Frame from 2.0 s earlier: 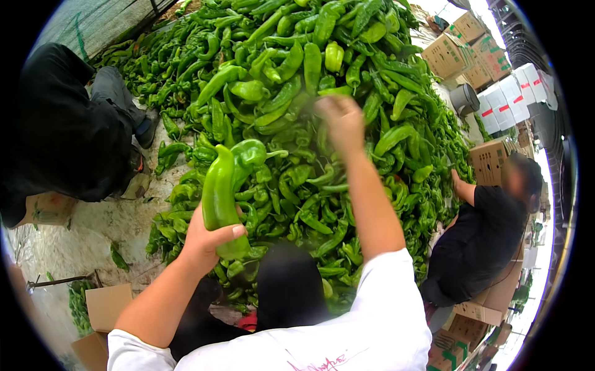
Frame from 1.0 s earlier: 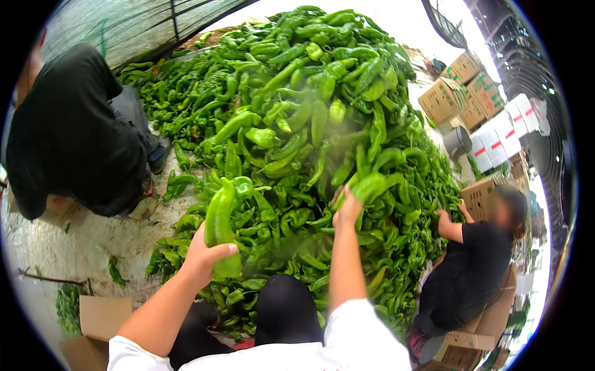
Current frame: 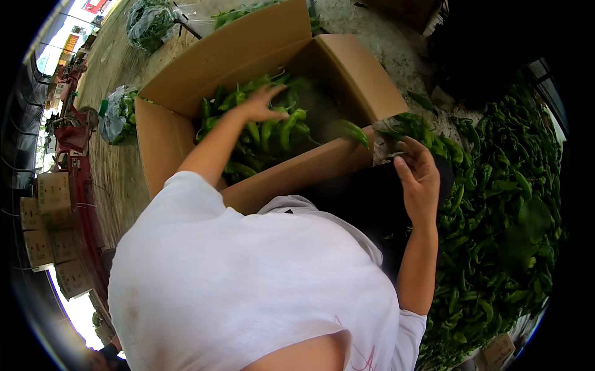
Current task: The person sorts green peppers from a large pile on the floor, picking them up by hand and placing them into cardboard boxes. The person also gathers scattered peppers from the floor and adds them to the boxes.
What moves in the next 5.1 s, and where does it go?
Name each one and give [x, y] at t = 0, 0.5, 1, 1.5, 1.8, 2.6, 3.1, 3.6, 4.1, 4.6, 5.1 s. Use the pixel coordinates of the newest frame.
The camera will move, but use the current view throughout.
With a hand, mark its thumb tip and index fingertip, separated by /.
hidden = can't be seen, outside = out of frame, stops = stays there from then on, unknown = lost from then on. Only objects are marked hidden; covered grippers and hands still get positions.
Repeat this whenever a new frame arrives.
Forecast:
handful of green peppers: hidden hidden hidden hidden [466, 212] [496, 183] [479, 103] [257, 109] hidden hidden hidden
handful of curved green peppers: hidden hidden hidden [438, 225] [445, 238] [466, 236] [508, 206] [325, 88] hidden hidden hidden
left hand: [286, 117]/[282, 88] [334, 130]/[349, 106] [422, 75]/[423, 64] [436, 198]/[439, 198] [464, 204]/[467, 211] [506, 181]/[501, 186] [476, 87]/[471, 108] [270, 71]/[278, 43] [261, 179]/[257, 173] [261, 199]/[260, 194] [462, 244]/[457, 238]
right hand: [397, 158]/[405, 139] [471, 175]/[473, 164] [461, 261]/[461, 262] [432, 231]/[438, 236] [442, 241]/[451, 247] [461, 241]/[468, 239] [503, 223]/[508, 201] [326, 120]/[335, 82] [439, 186]/[447, 172] [404, 257]/[416, 258] [448, 254]/[448, 243]

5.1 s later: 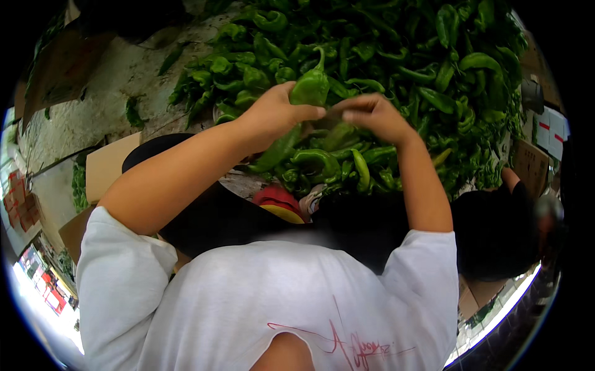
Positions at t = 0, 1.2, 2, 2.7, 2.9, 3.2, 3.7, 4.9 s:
open cardboard box: [93, 209] [93, 209] [93, 209] [131, 225] [123, 197] [120, 126] [106, 30] [106, 30]
long green pepper with stem: [302, 104] [284, 53] [106, 275] hidden hidden hidden hidden hidden
handful of plump green peppers: hidden hidden hidden hidden [443, 102] [443, 102] [434, 88] [482, 125]
left hand: [322, 110]/[315, 106] [310, 55]/[306, 53] [90, 268]/[78, 257] [126, 167]/[126, 169] [120, 136]/[118, 137] [128, 43]/[131, 48] [328, 66]/[331, 51] [416, 50]/[417, 30]
right hand: [343, 118]/[331, 103] [372, 114]/[384, 108] [141, 281]/[127, 234] [434, 137]/[433, 128] [435, 136]/[435, 129] [428, 121]/[432, 111] [419, 104]/[431, 98] [478, 119]/[476, 109]

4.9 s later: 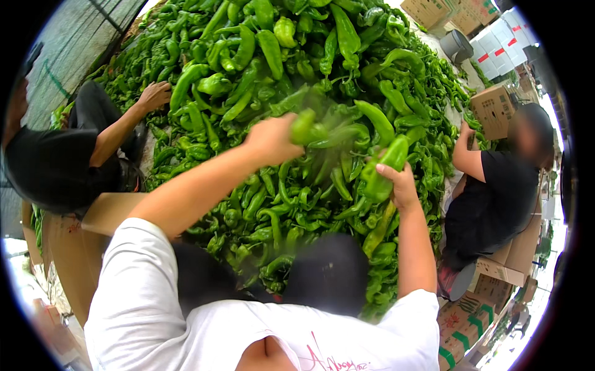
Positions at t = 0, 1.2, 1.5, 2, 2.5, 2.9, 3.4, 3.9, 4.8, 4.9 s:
handful of plump green peppers: [387, 169] [331, 149] [375, 119] [303, 107] [223, 154] [115, 314] hidden hidden hidden hidden
handful of long green peppers: [309, 130] [262, 56] [250, 38] [274, 62] [156, 170] [116, 318] hidden hidden hidden hidden
bunch of thick green peppers: hidden hidden hidden hidden hidden hidden hidden [323, 128] [298, 83] [297, 85]
left hand: [297, 149]/[291, 126] [291, 109]/[303, 101] [270, 51]/[253, 45] [284, 82]/[283, 68] [151, 162]/[164, 148] [87, 303]/[83, 294] [215, 177]/[212, 158] [269, 139]/[280, 127] [283, 108]/[282, 103] [281, 110]/[281, 105]
right hand: [380, 167]/[380, 153] [350, 158]/[347, 128] [370, 137]/[386, 113] [304, 123]/[315, 99] [210, 187]/[192, 172] [127, 318]/[129, 289] [340, 150]/[350, 137] [343, 147]/[337, 130] [286, 94]/[286, 95] [286, 96]/[287, 96]

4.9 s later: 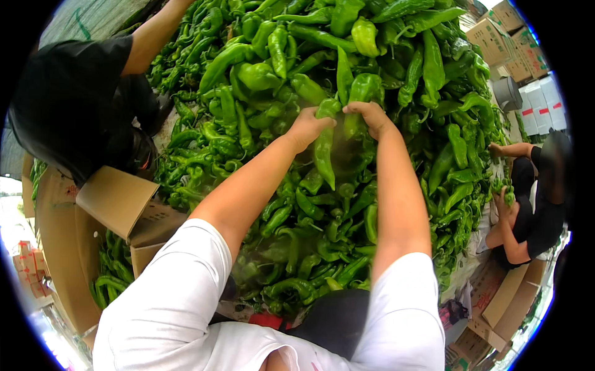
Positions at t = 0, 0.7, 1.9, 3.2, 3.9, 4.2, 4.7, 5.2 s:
bunch of pointed green peppers: [325, 141] [50, 257] hidden hidden hidden hidden hidden hidden
bunch of thick green peppers: [362, 99] [78, 291] hidden hidden hidden hidden hidden hidden
handful of large green peppers: hidden hidden hidden [171, 199] [58, 290] [32, 292] hidden [94, 321]
pair of long green peppers: hidden hidden hidden [387, 186] [371, 211] [357, 233] [289, 315] [94, 298]
left hand: [335, 124]/[336, 117] [59, 294]/[52, 249] [306, 117]/[303, 99] [138, 241]/[179, 212] [59, 311]/[53, 290] [28, 286]/[26, 276] unknown
right hand: [347, 110]/[346, 109] [83, 335]/[70, 279] [388, 152]/[402, 135] [388, 194]/[394, 184] [406, 185]/[419, 175] [432, 213]/[448, 200] [322, 339]/[398, 273] [89, 303]/[77, 273]

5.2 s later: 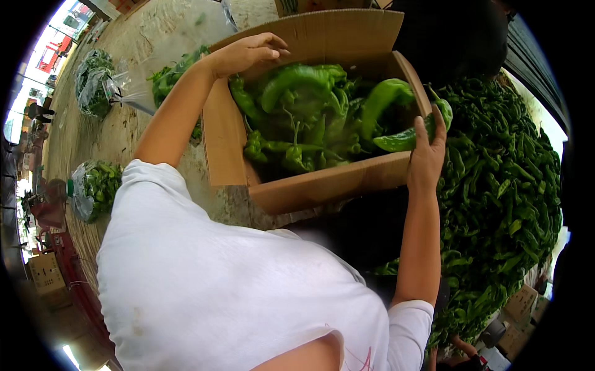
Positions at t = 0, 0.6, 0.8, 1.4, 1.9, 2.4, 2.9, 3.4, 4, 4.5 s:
open cardboard box: [316, 116] [320, 123] [324, 126] [323, 119] [313, 121] [421, 121] stops
pair of long green peppers: [404, 119] [369, 120] [369, 120] hidden hidden hidden hidden hidden hidden hidden
handful of broad and curved green peppers: hidden hidden hidden hidden hidden hidden hidden [453, 280] [448, 302] [430, 277]
handful of light green peppers: hidden hidden hidden hidden hidden hidden hidden [460, 256] [441, 266] [464, 231]
left hand: [271, 52]/[284, 46] [318, 102]/[321, 62] [316, 138]/[330, 107] [305, 90]/[298, 66] [276, 118]/[292, 86] [302, 131]/[320, 93] [452, 226]/[452, 220] [449, 261]/[455, 250] [432, 266]/[439, 256] [454, 232]/[461, 225]
right hand: [414, 119]/[431, 106] [367, 169]/[370, 157] [368, 181]/[368, 165] [370, 160]/[372, 141] [380, 116]/[387, 97] [484, 189]/[487, 181] [430, 277]/[429, 283] [451, 273]/[451, 281] [451, 318]/[456, 306] [442, 273]/[436, 272]

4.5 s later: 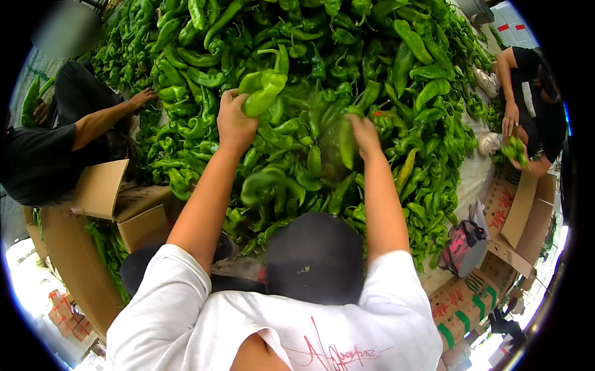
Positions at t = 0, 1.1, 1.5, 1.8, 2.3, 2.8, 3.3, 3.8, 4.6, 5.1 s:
bunch of glossy green peppers: hidden hidden hidden [265, 94] [267, 96] [272, 89] [206, 92] [87, 247] hidden hidden
large glossy green pepper: hidden hidden hidden hidden hidden hidden hidden [385, 46] [276, 59] [71, 247]
pair of slender green peppers: hidden hidden hidden hidden hidden hidden hidden hidden [408, 65] [349, 72]
left hand: [263, 111]/[254, 94] [108, 302]/[95, 277] [289, 135]/[285, 121] [282, 110]/[277, 104] [284, 107]/[275, 103] [269, 98]/[278, 79] [197, 124]/[212, 89] [99, 281]/[88, 261] [300, 91]/[293, 91] [105, 268]/[81, 249]
right hand: [348, 116]/[347, 118] [199, 145]/[210, 125] [322, 106]/[340, 104] [329, 112]/[337, 109] [325, 115]/[335, 96] [388, 76]/[407, 82] [260, 154]/[251, 98] [398, 60]/[410, 38] [419, 64]/[436, 82] [348, 67]/[341, 42]

